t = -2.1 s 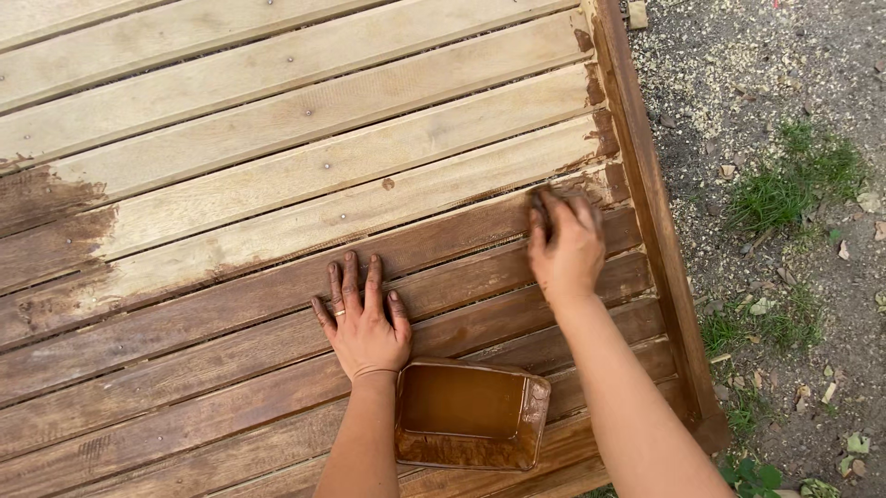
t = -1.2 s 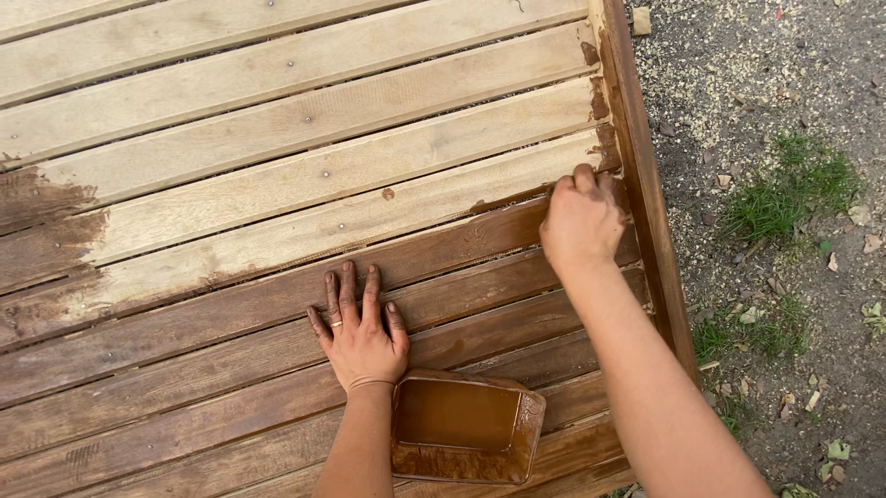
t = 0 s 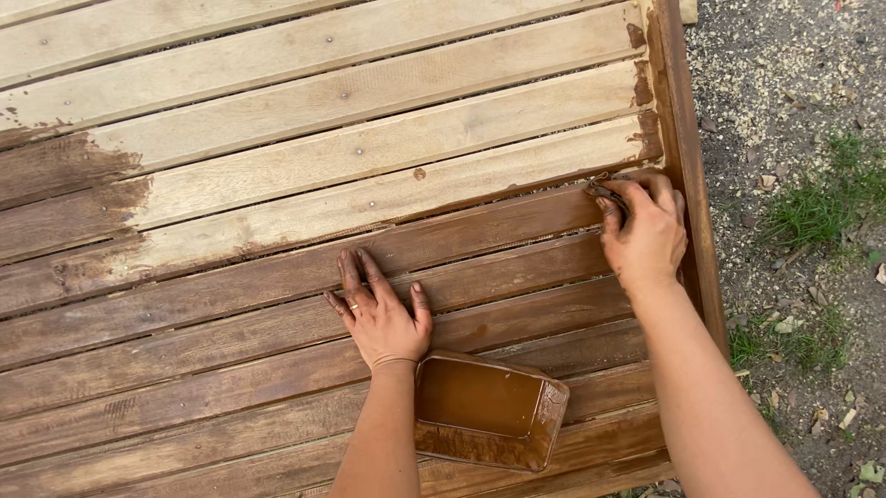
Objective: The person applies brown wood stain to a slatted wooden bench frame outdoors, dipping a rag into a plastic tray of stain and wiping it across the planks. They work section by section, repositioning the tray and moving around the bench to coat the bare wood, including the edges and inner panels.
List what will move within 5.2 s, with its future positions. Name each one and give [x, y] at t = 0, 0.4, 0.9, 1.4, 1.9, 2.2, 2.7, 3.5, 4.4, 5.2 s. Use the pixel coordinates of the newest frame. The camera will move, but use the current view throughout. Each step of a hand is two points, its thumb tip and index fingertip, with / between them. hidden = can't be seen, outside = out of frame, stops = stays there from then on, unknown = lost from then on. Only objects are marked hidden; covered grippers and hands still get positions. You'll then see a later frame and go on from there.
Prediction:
stain-soaked rag: [606, 194] [300, 241] [605, 237] [590, 229] [636, 216] [566, 234] [652, 161] [515, 179] [503, 157] [637, 159]
left hand: [414, 283]/[358, 252] [373, 279]/[302, 277] [385, 278]/[348, 245] [382, 281]/[348, 249] [383, 281]/[349, 249] [382, 281]/[347, 249] [383, 281]/[348, 249] [382, 284]/[347, 252] [387, 282]/[351, 251] [394, 273]/[362, 241]
right hand: [601, 203]/[604, 186] [322, 276]/[321, 259] [598, 229]/[607, 222] [594, 235]/[599, 221] [636, 236]/[639, 225] [578, 253]/[579, 240] [656, 180]/[662, 169] [532, 195]/[529, 165] [521, 175]/[512, 151] [631, 161]/[637, 145]

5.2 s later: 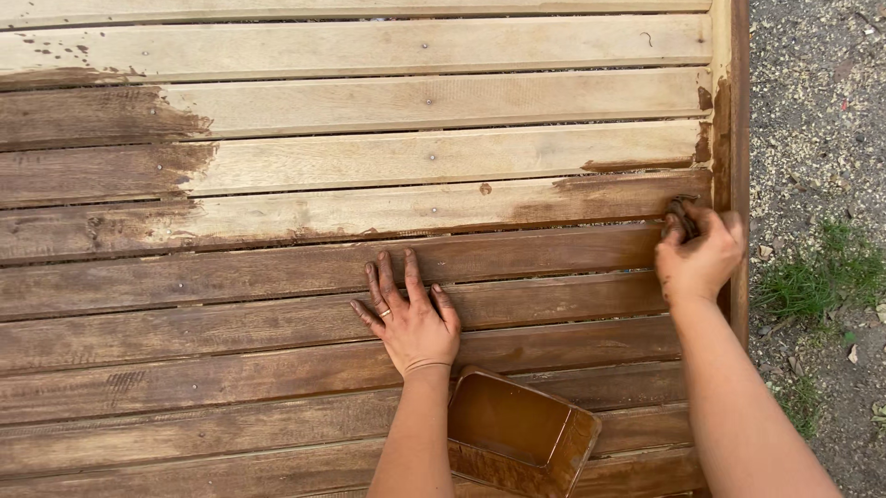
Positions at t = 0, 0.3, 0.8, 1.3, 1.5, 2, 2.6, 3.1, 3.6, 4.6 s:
stain-soaked rag: [681, 217] [519, 239] [339, 228] [402, 217] [187, 240] [308, 298] [313, 217] [371, 201] [291, 211] [201, 193]
plastic tray of stain: [521, 433] [521, 433] [504, 420] [424, 349] [411, 329] [378, 306] [388, 326] stops
left hand: [433, 288]/[406, 251] [422, 336]/[407, 310] [467, 396]/[458, 359] [334, 344]/[324, 331] [302, 347]/[292, 326] [252, 309]/[238, 299] [131, 279]/[118, 255] [180, 263]/[154, 229] [185, 266]/[132, 240] [184, 268]/[130, 242]
right hand: [675, 218]/[683, 204] [516, 245]/[524, 227] [361, 243]/[345, 220] [393, 223]/[393, 212] [197, 249]/[184, 232] [313, 308]/[296, 281] [321, 232]/[310, 208] [382, 213]/[354, 194] [316, 220]/[279, 210] [234, 204]/[189, 196]

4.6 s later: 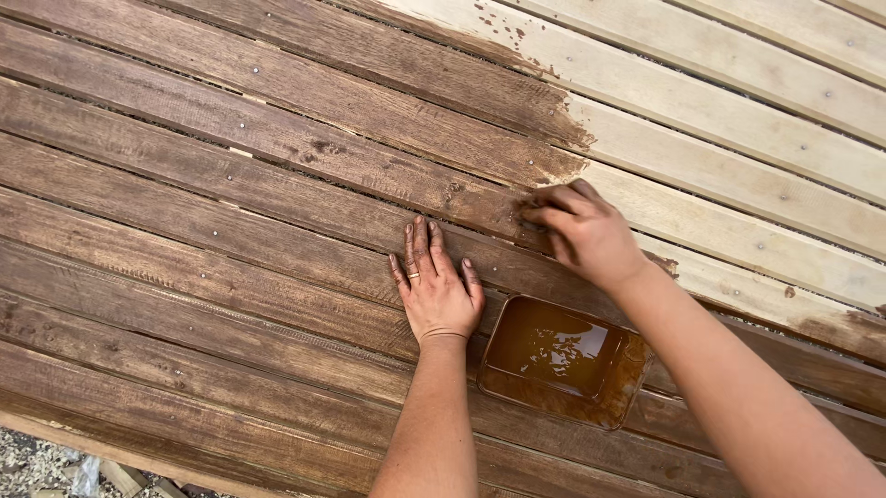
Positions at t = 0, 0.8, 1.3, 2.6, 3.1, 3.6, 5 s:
stain-soaked rag: [533, 210] [706, 258] [610, 232] [591, 370] [722, 312] [723, 302] [584, 260]
left hand: [463, 260]/[428, 218] [463, 263]/[427, 222] [459, 266]/[425, 227] [501, 284]/[478, 248] [579, 282]/[568, 235] [561, 285]/[549, 244] [558, 288]/[545, 246]
right hand: [553, 229]/[529, 212] [686, 236]/[701, 239] [598, 229]/[605, 222] [600, 401]/[592, 373] [730, 326]/[744, 305] [729, 328]/[734, 303] [604, 283]/[594, 266]

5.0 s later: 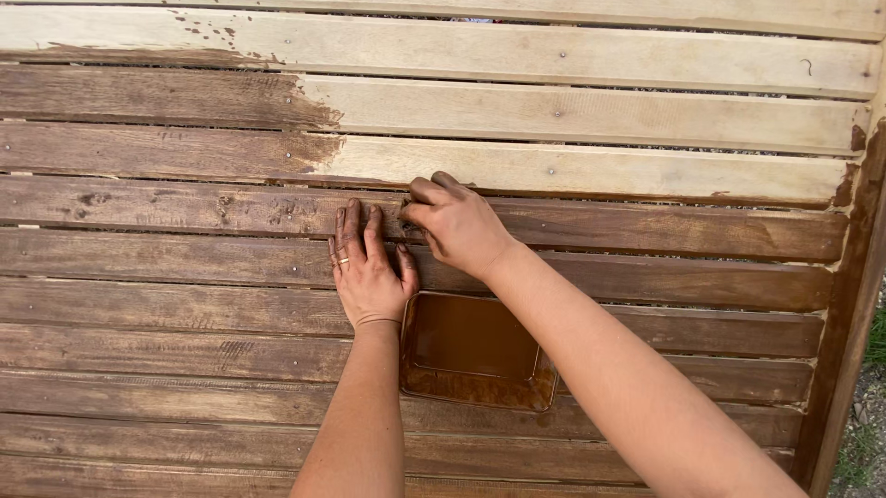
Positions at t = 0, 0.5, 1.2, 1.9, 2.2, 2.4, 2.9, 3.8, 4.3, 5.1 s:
stain-soaked rag: [410, 214] [621, 242] [770, 215] [816, 222] [812, 294] [827, 203] [640, 346] [811, 197] [732, 205] [510, 159]
left hand: [400, 250]/[374, 212] [402, 247]/[377, 207] [386, 252]/[356, 222] [502, 240]/[490, 202] [517, 230]/[507, 188] [518, 230]/[507, 190] [517, 235]/[506, 194] [516, 241]/[490, 198] [508, 238]/[469, 199] [511, 236]/[472, 196]
right hand: [443, 232]/[420, 218] [625, 250]/[625, 228] [760, 226]/[771, 204] [813, 240]/[828, 221] [804, 311]/[814, 285] [824, 242]/[831, 209] [653, 376]/[656, 347] [801, 209]/[813, 180] [735, 222]/[733, 189] [521, 166]/[512, 145]

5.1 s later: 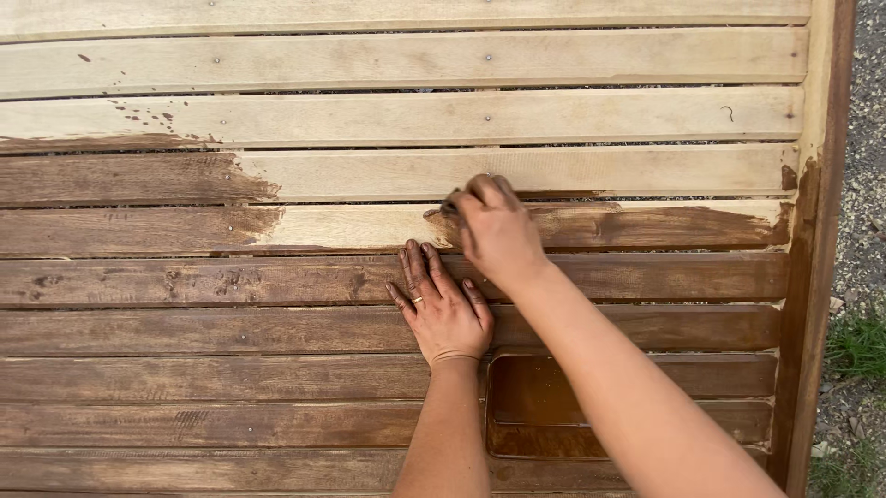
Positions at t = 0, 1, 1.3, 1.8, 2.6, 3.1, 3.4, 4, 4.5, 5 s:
stain-soaked rag: [453, 208] [677, 216] [490, 244] [671, 218] [751, 247] [769, 232] [763, 275] [779, 206] [568, 172] [563, 191]
right hand: [463, 213]/[453, 194] [672, 225]/[686, 211] [502, 266]/[506, 239] [696, 232]/[696, 206] [762, 266]/[773, 241] [767, 249]/[782, 242] [770, 289]/[785, 268] [784, 226]/[806, 201] [591, 186]/[586, 162] [582, 213]/[597, 186]

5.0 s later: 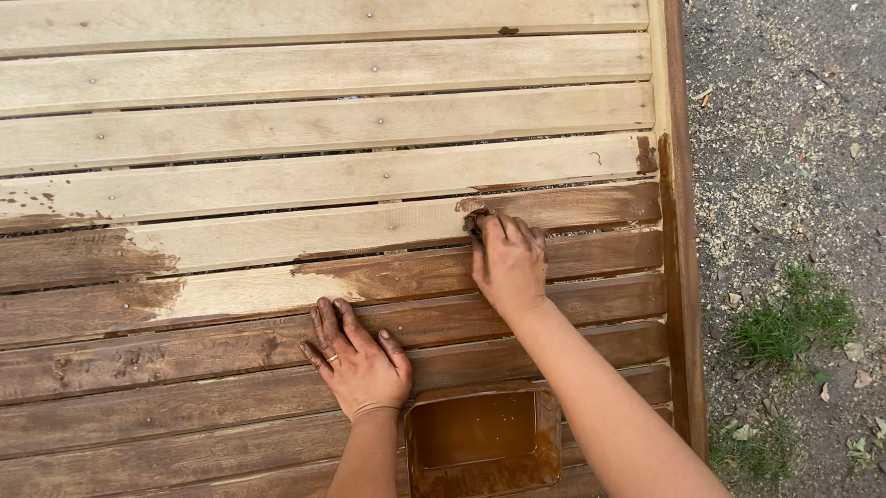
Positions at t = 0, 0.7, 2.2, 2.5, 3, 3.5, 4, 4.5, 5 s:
stain-soaked rag: [476, 223] [473, 201] [374, 348] [227, 269] [382, 259] [439, 253] [196, 259] [182, 258] [469, 263]
plastic tray of stain: [483, 441] [483, 441] [333, 419] [228, 420] [198, 421] stops
left hand: [381, 331]/[335, 298] [379, 327]/[335, 294] [299, 399]/[280, 376] [200, 390]/[180, 365] [100, 314]/[76, 275] [131, 319]/[92, 275] [131, 320]/[69, 284] stops
right hand: [496, 242]/[505, 217] [491, 223]/[483, 192] [370, 349]/[385, 335] [236, 277]/[236, 256] [375, 268]/[382, 254] [432, 253]/[433, 234] [221, 267]/[199, 251] [201, 270]/[196, 254] [473, 272]/[467, 243]

